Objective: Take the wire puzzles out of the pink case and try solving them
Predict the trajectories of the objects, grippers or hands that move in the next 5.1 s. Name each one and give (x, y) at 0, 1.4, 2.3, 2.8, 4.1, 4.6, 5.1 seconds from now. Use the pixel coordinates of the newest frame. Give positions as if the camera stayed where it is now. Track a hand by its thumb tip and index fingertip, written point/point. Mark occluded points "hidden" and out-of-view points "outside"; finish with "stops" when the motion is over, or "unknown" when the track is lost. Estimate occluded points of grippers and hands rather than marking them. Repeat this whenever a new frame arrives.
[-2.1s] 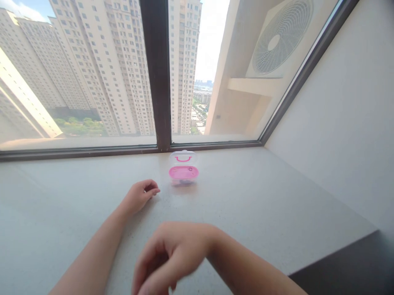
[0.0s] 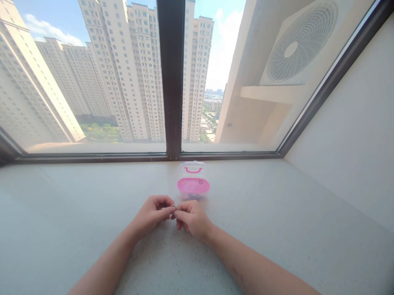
small metal wire puzzle: (174, 210) (173, 205) (170, 200) (171, 202) stops
left hand: (177, 209)/(174, 213) (173, 204)/(172, 209) (171, 197)/(171, 200) (172, 200)/(172, 204) stops
right hand: (175, 214)/(173, 222) (174, 205)/(174, 217) (176, 202)/(171, 205) (177, 204)/(171, 208) (176, 202)/(173, 208) stops

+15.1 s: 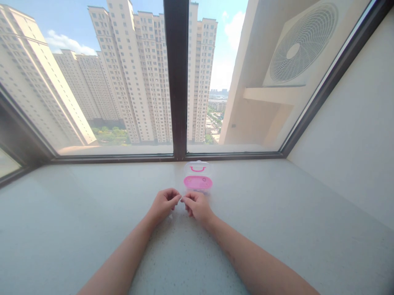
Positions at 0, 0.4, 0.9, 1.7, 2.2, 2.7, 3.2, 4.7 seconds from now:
small metal wire puzzle: (181, 197) (181, 197) (182, 197) (181, 197) (180, 197) (176, 193) (176, 191) (181, 202)
left hand: (182, 196)/(180, 200) (181, 196)/(179, 200) (182, 196)/(180, 200) (182, 195)/(182, 199) (181, 193)/(180, 198) (178, 191)/(177, 195) (177, 189)/(177, 194) (182, 197)/(181, 202)

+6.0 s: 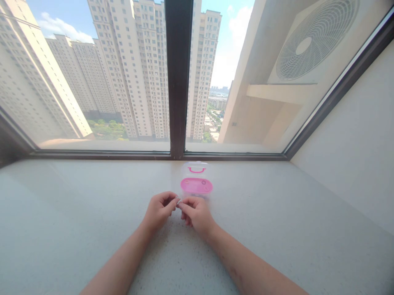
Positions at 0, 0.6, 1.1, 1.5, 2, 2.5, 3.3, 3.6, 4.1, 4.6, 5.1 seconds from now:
small metal wire puzzle: (179, 201) (174, 193) stops
left hand: (180, 200)/(179, 205) (175, 192)/(174, 197) (176, 191)/(176, 195) (176, 192)/(176, 196) (176, 192)/(176, 196) (176, 193)/(176, 197) stops

